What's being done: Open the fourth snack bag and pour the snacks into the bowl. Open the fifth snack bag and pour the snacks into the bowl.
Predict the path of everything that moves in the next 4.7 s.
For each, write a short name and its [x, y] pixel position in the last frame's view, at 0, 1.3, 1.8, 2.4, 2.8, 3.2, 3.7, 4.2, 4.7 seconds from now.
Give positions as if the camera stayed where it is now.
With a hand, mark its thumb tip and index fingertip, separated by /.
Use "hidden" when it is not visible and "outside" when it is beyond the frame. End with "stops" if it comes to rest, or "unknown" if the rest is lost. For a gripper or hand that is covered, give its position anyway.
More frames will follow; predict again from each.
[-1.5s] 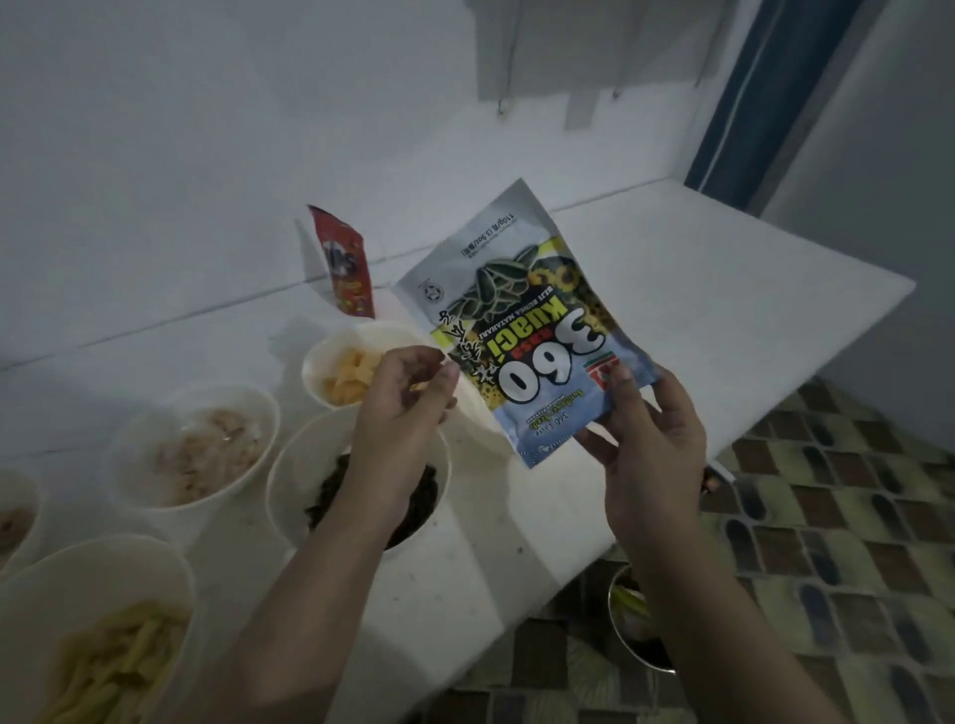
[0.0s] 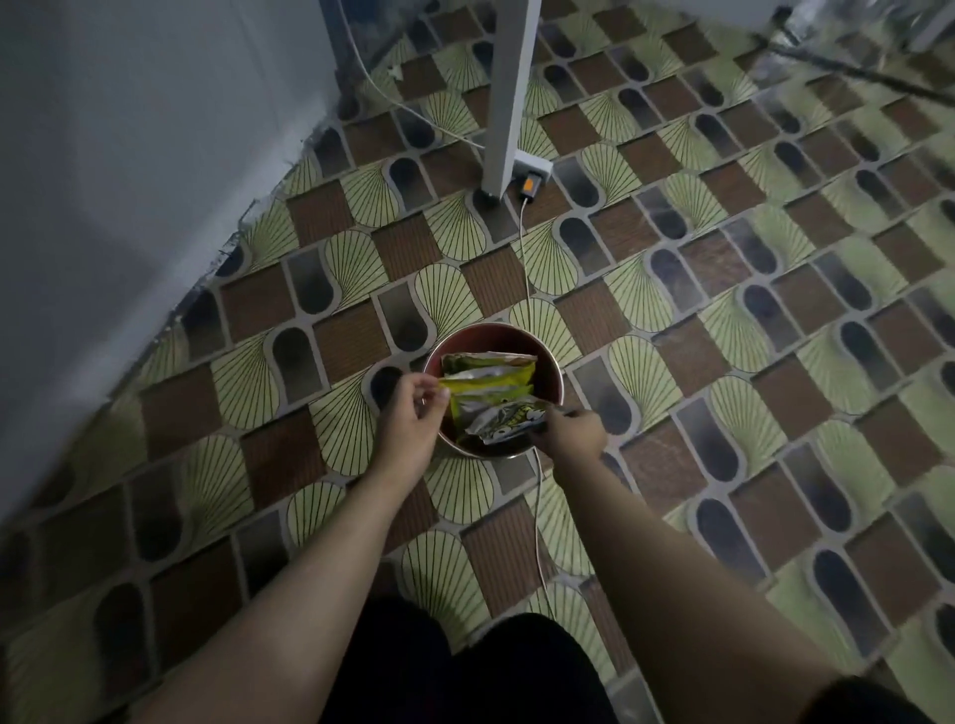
blue 360 Kuaci sunflower seed bag: [509, 419] hidden hidden hidden hidden hidden [405, 254] stops

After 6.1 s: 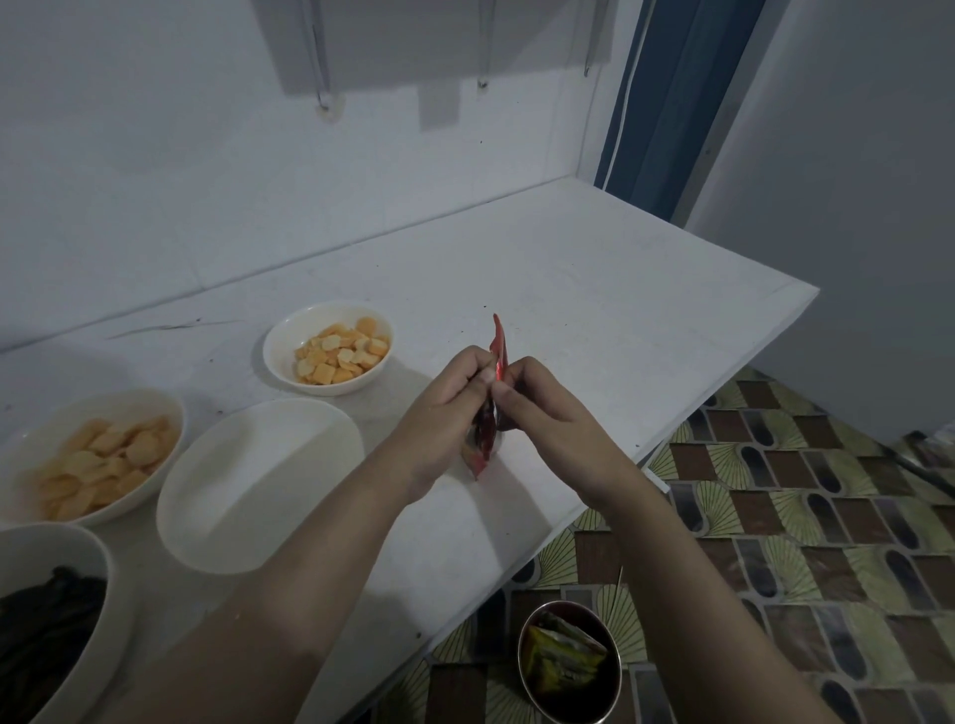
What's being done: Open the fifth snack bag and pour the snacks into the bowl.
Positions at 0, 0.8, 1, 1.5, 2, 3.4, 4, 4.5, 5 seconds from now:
red Nips candy bag: [488, 405] [485, 402] [485, 408] [474, 396] [481, 403] [485, 381] [340, 353] [103, 376] [90, 411]
left hand: [497, 370]/[497, 391] [480, 370]/[483, 386] [497, 360]/[495, 400] [452, 368]/[446, 390] [441, 363]/[434, 394] [419, 340]/[449, 361] [272, 314]/[307, 326] outside/[42, 342] outside/[21, 358]
right hand: [494, 384]/[500, 407] [497, 384]/[510, 411] [499, 379]/[508, 407] [507, 370]/[517, 396] [524, 365]/[528, 395] [558, 313]/[549, 365] [387, 306]/[423, 362] [129, 296]/[129, 308] [140, 336]/[144, 347]

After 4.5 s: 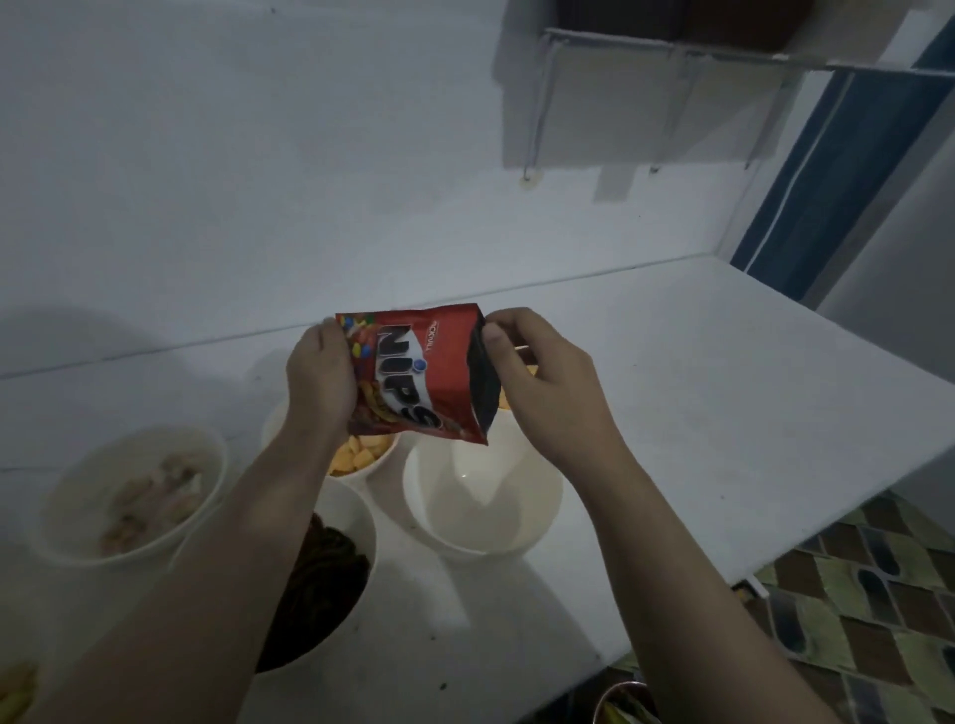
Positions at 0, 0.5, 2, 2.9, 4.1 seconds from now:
red Nips candy bag: [418, 373] [397, 397] [413, 408] [417, 405] [415, 433]
left hand: [326, 320]/[355, 338] [317, 326]/[338, 348] [339, 323]/[349, 348] [347, 319]/[355, 343] [395, 345]/[391, 376]
right hand: [493, 323]/[478, 330] [468, 350]/[461, 358] [496, 397]/[491, 403] [500, 400]/[496, 409] [426, 356]/[416, 369]

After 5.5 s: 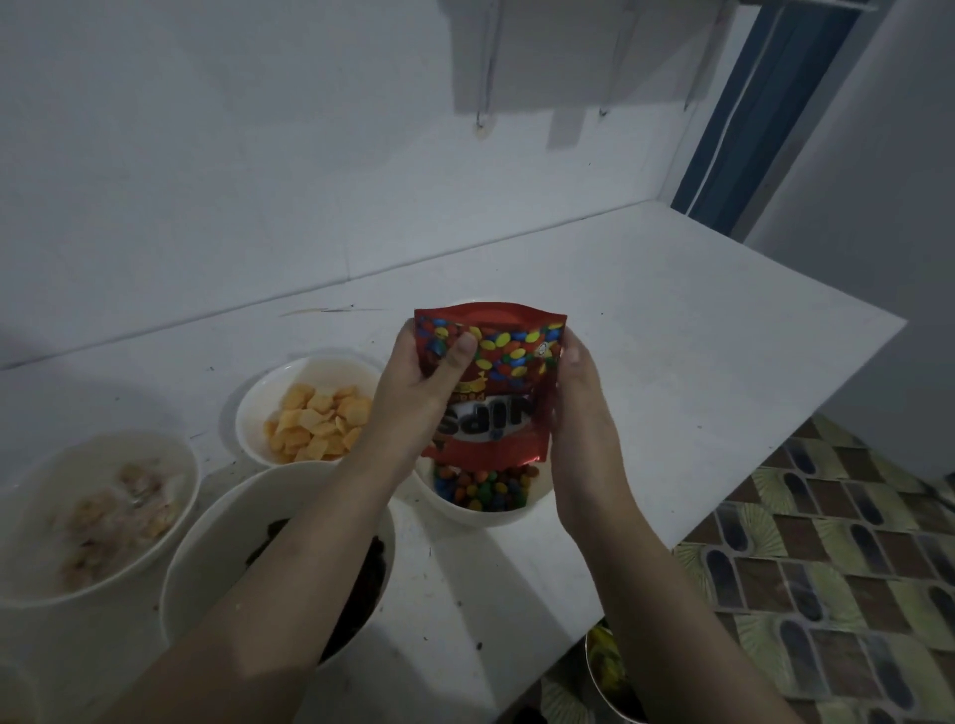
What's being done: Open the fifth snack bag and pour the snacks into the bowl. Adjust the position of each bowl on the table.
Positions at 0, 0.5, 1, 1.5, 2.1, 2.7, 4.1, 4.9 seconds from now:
red Nips candy bag: [489, 387] [483, 381] [501, 367] [468, 343] [835, 507] [690, 715] outside hidden
left hand: [472, 329]/[457, 312] [447, 323]/[458, 327] [464, 426]/[472, 404] [424, 330]/[427, 315] [736, 509]/[730, 495] [659, 667]/[657, 660] [631, 537]/[630, 516] outside
right hand: [570, 339]/[550, 314] [521, 333]/[510, 328] [557, 298]/[546, 313] [506, 387]/[513, 370] [918, 600]/[915, 582] outside [738, 518]/[719, 525] outside

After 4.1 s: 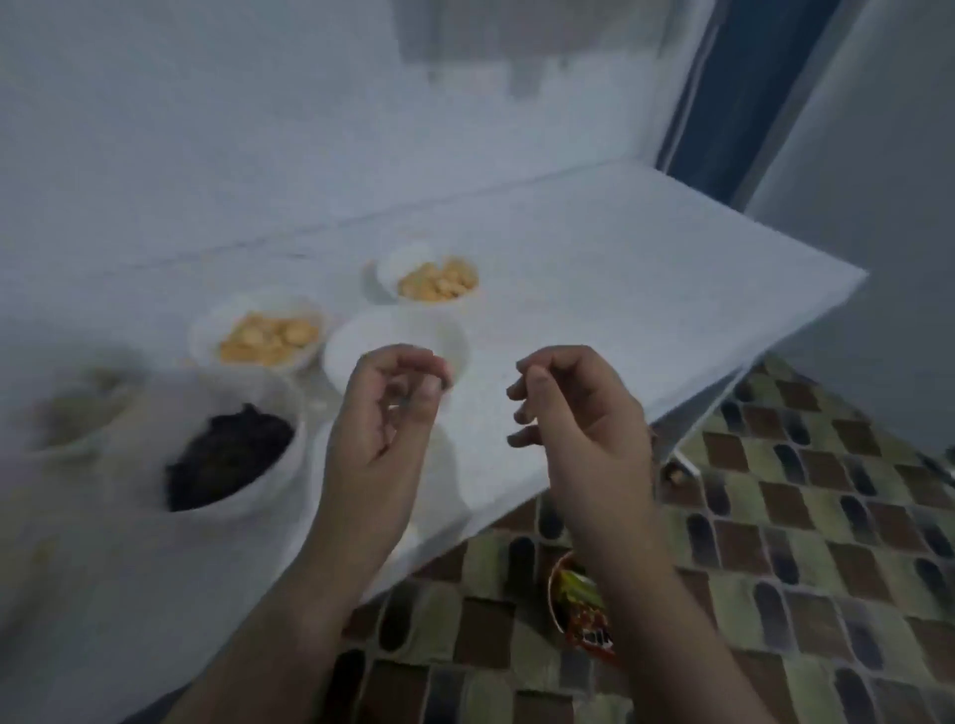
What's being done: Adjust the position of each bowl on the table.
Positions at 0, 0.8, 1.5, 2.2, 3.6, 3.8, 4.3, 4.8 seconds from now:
small white bowl of orange crackers: [260, 333] [260, 333] [260, 333] [260, 333] [274, 257] [272, 251] [272, 260] [272, 260]
small white bowl of orange crackers: [428, 275] [428, 275] [428, 275] [428, 275] [411, 236] [398, 227] stops
small white bowl of pale wrapped snacks: [78, 406] [85, 391] [118, 297] stops
left hand: [436, 375]/[441, 362] outside outside [79, 328]/[94, 322] [304, 274]/[316, 271] [301, 269]/[314, 263] [311, 266]/[308, 260] [301, 410]/[293, 404]
right hand: [539, 372]/[519, 375] outside [82, 329]/[77, 327] [164, 327]/[165, 329] [395, 256]/[385, 258] [386, 247]/[378, 250] [366, 243]/[355, 240] [342, 383]/[339, 375]

